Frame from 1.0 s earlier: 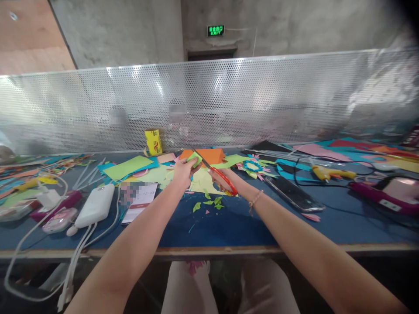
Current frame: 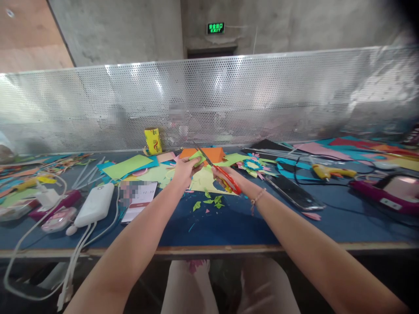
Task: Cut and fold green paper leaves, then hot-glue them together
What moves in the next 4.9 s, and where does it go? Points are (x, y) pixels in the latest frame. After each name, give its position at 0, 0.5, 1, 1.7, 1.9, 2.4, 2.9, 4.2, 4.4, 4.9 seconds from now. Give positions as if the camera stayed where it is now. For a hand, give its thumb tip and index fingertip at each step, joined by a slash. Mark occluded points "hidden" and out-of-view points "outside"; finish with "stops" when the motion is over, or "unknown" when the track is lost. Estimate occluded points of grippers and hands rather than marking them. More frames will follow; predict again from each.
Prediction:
right hand: (210, 168)/(215, 178) (207, 170)/(216, 180) (213, 165)/(218, 174) (210, 168)/(216, 179) (209, 170)/(216, 178) (213, 167)/(217, 175) (210, 170)/(217, 178) (208, 169)/(217, 179) (212, 166)/(219, 176) (216, 169)/(229, 176)

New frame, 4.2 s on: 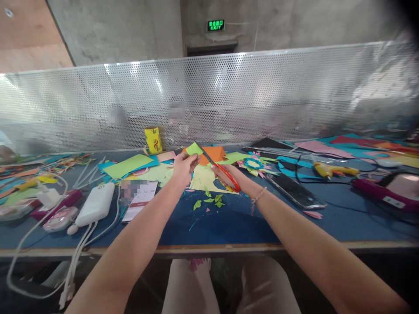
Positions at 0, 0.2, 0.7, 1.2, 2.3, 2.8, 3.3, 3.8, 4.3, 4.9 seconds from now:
red-handled scissors: (218, 167) (221, 166) (224, 168) (224, 168) (218, 170) (218, 169) (218, 168) (218, 168) (218, 167) (226, 174)
small green paper piece: (194, 150) (196, 151) (201, 155) (195, 154) (193, 153) (192, 153) (193, 153) (195, 154) (195, 153) (203, 157)
left hand: (199, 155)/(196, 153) (199, 156)/(195, 155) (202, 157)/(199, 158) (200, 156)/(194, 156) (201, 156)/(197, 155) (200, 156)/(196, 154) (200, 154)/(197, 154) (200, 153)/(198, 155) (200, 154)/(198, 155) (205, 160)/(204, 158)
right hand: (208, 168)/(217, 178) (212, 164)/(220, 174) (217, 168)/(229, 175) (215, 168)/(219, 171) (211, 169)/(216, 178) (210, 171)/(219, 179) unknown

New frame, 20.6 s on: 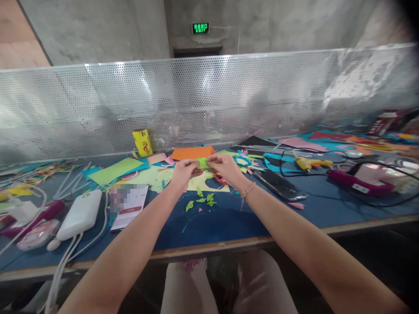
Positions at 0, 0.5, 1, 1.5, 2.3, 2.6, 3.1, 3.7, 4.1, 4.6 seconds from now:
left hand: (201, 162)/(199, 162) (199, 165)/(197, 161) (205, 164)/(200, 164) (201, 162)/(197, 162) (208, 169)/(205, 167) (202, 164)/(198, 164) (201, 164)/(200, 161) (203, 164)/(199, 161) (205, 164)/(199, 161) (204, 161)/(199, 161)

